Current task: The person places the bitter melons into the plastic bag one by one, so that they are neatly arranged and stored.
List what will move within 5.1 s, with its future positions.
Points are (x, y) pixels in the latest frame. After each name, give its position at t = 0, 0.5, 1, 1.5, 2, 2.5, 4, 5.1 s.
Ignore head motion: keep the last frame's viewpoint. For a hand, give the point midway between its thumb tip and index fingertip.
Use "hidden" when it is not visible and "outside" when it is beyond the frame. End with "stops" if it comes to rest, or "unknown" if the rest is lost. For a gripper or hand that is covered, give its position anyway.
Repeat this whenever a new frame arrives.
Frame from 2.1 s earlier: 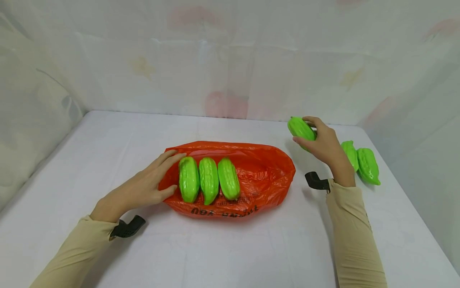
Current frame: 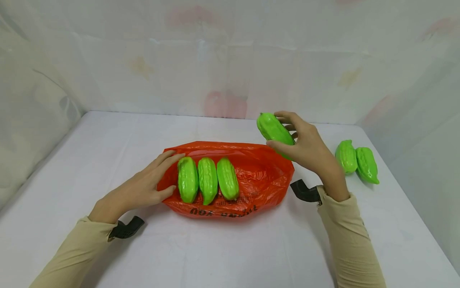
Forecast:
green bitter melon: (276, 134) (263, 143) (253, 151) (248, 161) (245, 170) (244, 172) (244, 175) (245, 176)
right hand: (267, 129) (253, 137) (244, 143) (236, 154) (233, 164) (234, 167) (238, 164) (238, 163)

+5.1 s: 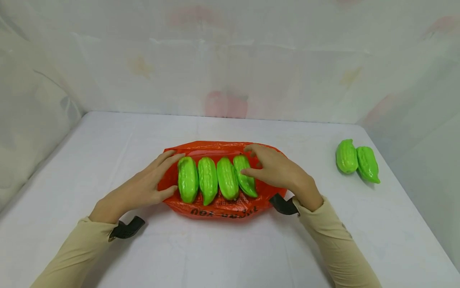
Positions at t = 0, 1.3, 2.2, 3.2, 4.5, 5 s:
right hand: (238, 162) (263, 147) (282, 138) (312, 134) (336, 145) (333, 148)

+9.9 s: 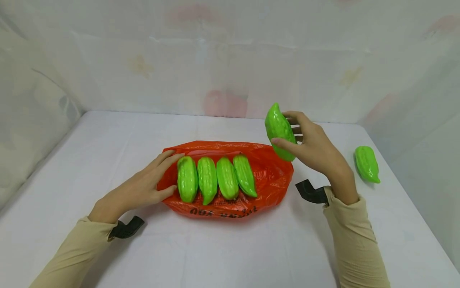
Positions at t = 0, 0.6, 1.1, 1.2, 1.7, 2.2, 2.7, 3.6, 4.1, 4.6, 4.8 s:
green bitter melon: (280, 133) (265, 147) (261, 158) (261, 160) (259, 167) stops
right hand: (273, 128) (257, 142) (252, 154) (251, 157) (253, 163) (254, 169) (255, 171) (255, 166) (260, 173) (256, 170) (256, 170)

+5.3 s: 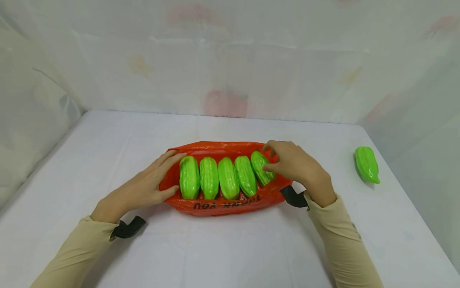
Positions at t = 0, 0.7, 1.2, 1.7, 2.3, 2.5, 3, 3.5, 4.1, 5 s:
right hand: (259, 161) (279, 146) (297, 148) (313, 147) (334, 147) (340, 147) (350, 149) (356, 151) (359, 154) (353, 156)

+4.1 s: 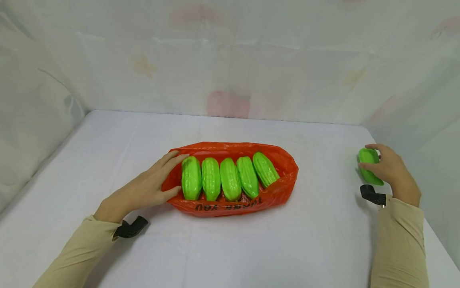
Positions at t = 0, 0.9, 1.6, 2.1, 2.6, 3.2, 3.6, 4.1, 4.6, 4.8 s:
green bitter melon: (369, 166) (364, 164) (362, 163) (353, 157) (343, 153) (329, 148) (321, 147) (312, 144) (303, 142) (302, 142)
right hand: (362, 155) (356, 157) (355, 157) (346, 152) (336, 149) (323, 148) (315, 147) (307, 144) (299, 142) (297, 142)

